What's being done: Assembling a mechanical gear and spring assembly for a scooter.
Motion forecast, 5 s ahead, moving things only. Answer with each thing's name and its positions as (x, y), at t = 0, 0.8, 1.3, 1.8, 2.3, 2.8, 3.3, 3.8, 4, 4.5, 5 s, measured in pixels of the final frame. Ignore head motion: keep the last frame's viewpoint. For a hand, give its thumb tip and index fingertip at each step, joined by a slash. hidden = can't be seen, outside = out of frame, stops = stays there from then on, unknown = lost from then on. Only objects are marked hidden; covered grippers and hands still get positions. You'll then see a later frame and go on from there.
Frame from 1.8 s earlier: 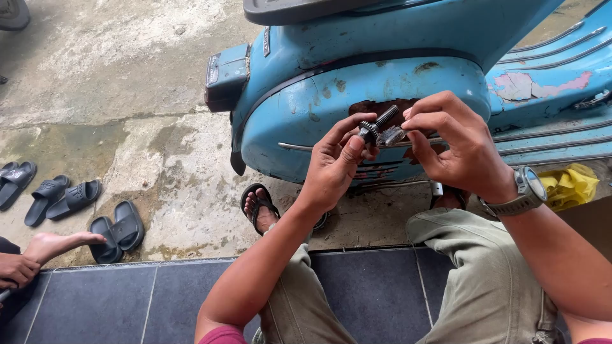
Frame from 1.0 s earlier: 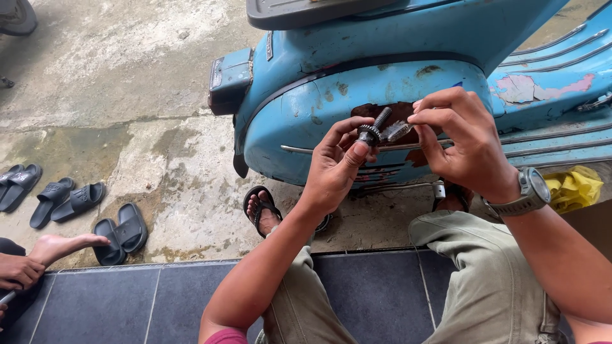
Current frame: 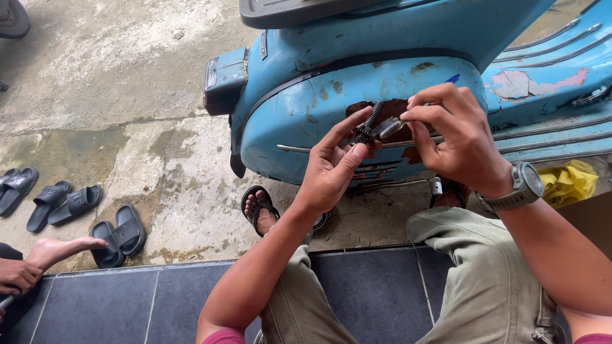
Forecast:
metal worm gear shaft: (366, 129) (373, 130) (374, 134) (371, 130) (373, 131) (369, 133) (374, 132) (372, 129) (373, 131) (382, 141) (383, 141)
blue-handled toothbrush: (405, 118) (411, 120) (406, 121) (408, 121) (403, 124) (410, 119) (404, 125) (416, 116) (412, 117) (417, 140) (418, 147)
left hand: (364, 147)/(368, 110) (367, 151)/(365, 124) (373, 155)/(373, 124) (369, 153)/(371, 116) (373, 155)/(371, 124) (366, 155)/(370, 114) (370, 155)/(373, 115) (365, 152)/(371, 115) (365, 154)/(367, 123) (362, 152)/(366, 135) (365, 146)/(370, 128)
right hand: (412, 121)/(405, 118) (416, 123)/(414, 118) (412, 124)/(409, 121) (414, 122)/(410, 119) (409, 127)/(406, 124) (417, 120)/(413, 116) (412, 128)/(402, 128) (421, 119)/(415, 119) (418, 121)/(408, 122) (389, 154)/(391, 126) (386, 149)/(390, 132)

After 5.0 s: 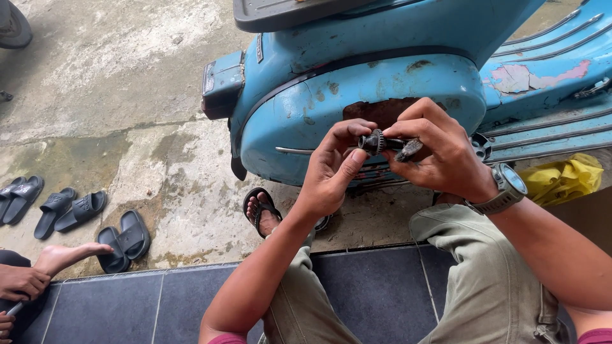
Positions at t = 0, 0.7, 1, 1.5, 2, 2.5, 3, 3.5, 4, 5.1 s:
blue-handled toothbrush: (414, 147) (410, 154) (413, 152) (405, 162) (407, 166) (411, 171) (415, 171) (416, 165) (414, 174) (421, 173)
left hand: (361, 148)/(365, 130) (366, 148)/(368, 129) (368, 147)/(371, 123) (364, 143)/(368, 132) (360, 136)/(364, 160) (359, 139)/(363, 164) (360, 140)/(366, 159) (360, 139)/(369, 157) (361, 142)/(362, 167) (366, 151)/(368, 151)
right hand: (383, 150)/(386, 132) (376, 150)/(382, 135) (377, 147)/(386, 130) (377, 150)/(380, 138) (378, 156)/(378, 142) (374, 162)/(378, 148) (378, 156)/(379, 144) (375, 159)/(378, 140) (377, 164)/(378, 146) (384, 159)/(387, 140)

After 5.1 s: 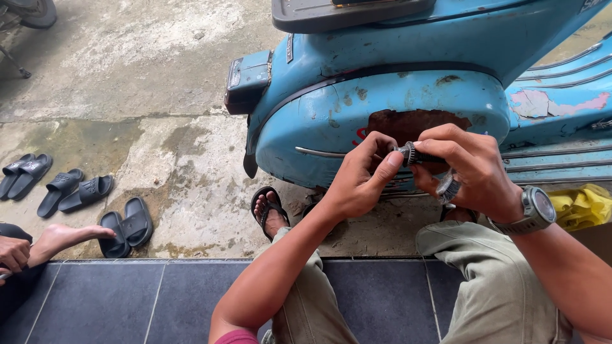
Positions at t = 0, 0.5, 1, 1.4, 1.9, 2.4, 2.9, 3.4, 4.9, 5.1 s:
metal worm gear shaft: (409, 154) (408, 154) (400, 148) (372, 145) (370, 151) (374, 151) (374, 151) (374, 153) (381, 150) (382, 154)
blue-handled toothbrush: (449, 183) (447, 182) (459, 161) (437, 140) (408, 148) (419, 138) (416, 136) (422, 136) (427, 130) (422, 136)
left hand: (399, 156)/(397, 157) (397, 155)/(401, 152) (390, 159)/(387, 145) (373, 170)/(369, 143) (371, 177)/(364, 148) (370, 176)/(369, 147) (369, 175)/(373, 149) (369, 179)/(372, 153) (372, 173)/(369, 148) (373, 176)/(373, 156)
right hand: (412, 167)/(418, 148) (414, 164)/(416, 146) (444, 153)/(427, 127) (435, 140)/(437, 110) (417, 147)/(405, 138) (424, 138)/(413, 132) (421, 138)/(406, 135) (420, 142)/(410, 137) (432, 132)/(417, 128) (423, 146)/(408, 146)

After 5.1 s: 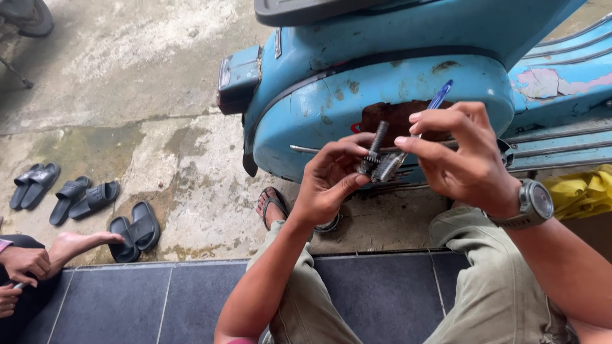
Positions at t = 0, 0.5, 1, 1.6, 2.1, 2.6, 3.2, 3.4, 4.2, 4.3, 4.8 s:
metal worm gear shaft: (373, 153) (372, 151) (377, 153) (377, 155) (375, 164) (374, 163) (377, 159) (377, 161) (380, 162) stops
blue-handled toothbrush: (415, 132) (424, 125) (404, 145) (401, 147) (412, 133) (403, 144) (415, 132) (413, 133) (417, 131) (410, 141) (417, 130)
left hand: (365, 177)/(364, 155) (365, 177)/(357, 142) (372, 179)/(363, 163) (375, 179)/(363, 138) (379, 185)/(367, 130) (380, 182)/(367, 136) (382, 180)/(368, 132) (381, 180)/(370, 133) (385, 184)/(370, 131) (386, 185)/(372, 135) (393, 190)/(376, 139)
right hand: (417, 143)/(400, 143) (428, 125)/(413, 119) (410, 145)/(395, 138) (410, 145)/(395, 140) (419, 133)/(401, 132) (411, 148)/(391, 147) (422, 135)/(405, 128) (422, 130)/(406, 126) (421, 136)/(403, 133) (414, 144)/(395, 143) (422, 135)/(407, 131)

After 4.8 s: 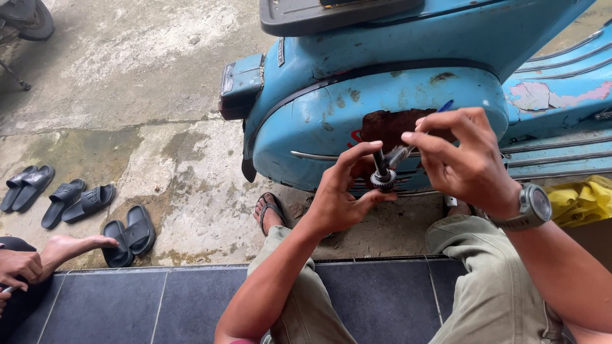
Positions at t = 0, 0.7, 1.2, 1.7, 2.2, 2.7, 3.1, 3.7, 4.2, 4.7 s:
blue-handled toothbrush: (417, 138) (413, 142) (403, 149) (418, 134) (418, 142) (408, 151) (412, 144) (423, 138) (411, 145) (419, 139)
left hand: (393, 196)/(377, 145) (390, 191)/(377, 144) (394, 195)/(375, 139) (395, 196)/(378, 148) (397, 193)/(372, 136) (396, 192)/(367, 130) (399, 191)/(371, 136) (398, 192)/(372, 145) stops
right hand: (422, 142)/(407, 138) (418, 146)/(402, 142) (411, 155)/(393, 153) (431, 134)/(410, 134) (424, 146)/(411, 138) (415, 151)/(399, 147) (417, 145)/(405, 140) (425, 138)/(415, 131) (417, 146)/(403, 141) (424, 137)/(412, 132)

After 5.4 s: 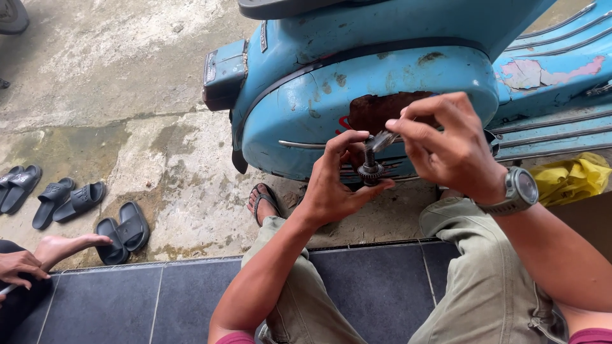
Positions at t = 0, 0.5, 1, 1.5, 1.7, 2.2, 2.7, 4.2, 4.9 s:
left hand: (389, 183)/(364, 134) (390, 184)/(363, 135) (392, 188)/(366, 134) (391, 186)/(364, 134) (389, 184)/(363, 136) (389, 185)/(365, 140) (391, 185)/(362, 138) (393, 179)/(374, 129) (388, 175)/(363, 121)
right hand: (404, 130)/(390, 124) (408, 122)/(395, 119) (403, 133)/(388, 127) (410, 122)/(396, 118) (404, 132)/(389, 125) (408, 128)/(394, 122) (400, 138)/(384, 133) (414, 122)/(399, 118) (414, 122)/(395, 115)

